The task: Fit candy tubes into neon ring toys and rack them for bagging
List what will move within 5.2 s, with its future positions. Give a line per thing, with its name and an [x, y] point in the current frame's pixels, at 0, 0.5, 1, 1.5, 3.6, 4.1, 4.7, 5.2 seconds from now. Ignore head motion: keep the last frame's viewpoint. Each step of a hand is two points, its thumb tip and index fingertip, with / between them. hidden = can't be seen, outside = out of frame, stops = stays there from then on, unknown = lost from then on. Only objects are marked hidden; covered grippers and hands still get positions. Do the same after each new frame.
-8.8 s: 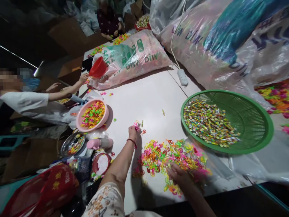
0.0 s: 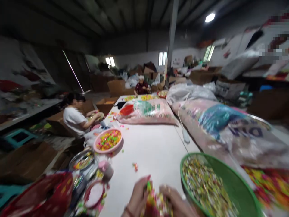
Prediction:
pile of neon ring toys: [157, 204] outside stops
handful of neon ring toys: [149, 186] [154, 174] [157, 178] [157, 182] hidden hidden [157, 165] [147, 174]
small candy tube: hidden [162, 177] [165, 184] [166, 188] hidden hidden [186, 140] [152, 173]
left hand: [147, 164]/[147, 165] [152, 168]/[152, 173] [154, 171]/[154, 176] [154, 175]/[154, 179] unknown

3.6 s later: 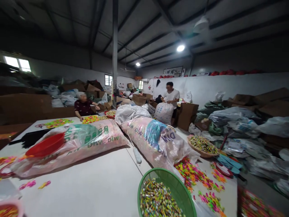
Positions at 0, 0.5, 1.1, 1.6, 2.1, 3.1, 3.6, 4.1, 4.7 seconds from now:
small candy tube: hidden hidden [137, 180] outside outside outside hidden hidden hidden

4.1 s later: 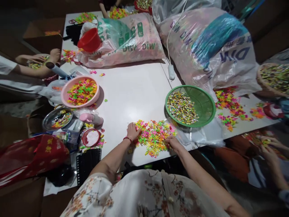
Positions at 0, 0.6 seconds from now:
left hand: [141, 129]/[137, 125] [141, 137]/[140, 131]
right hand: [163, 139]/[165, 140] [161, 136]/[160, 133]

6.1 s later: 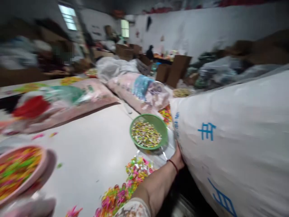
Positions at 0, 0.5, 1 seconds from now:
large white woven sack: [235, 148] [157, 87] [64, 127]
left hand: [175, 140]/[192, 145] [89, 111]/[111, 107] outside

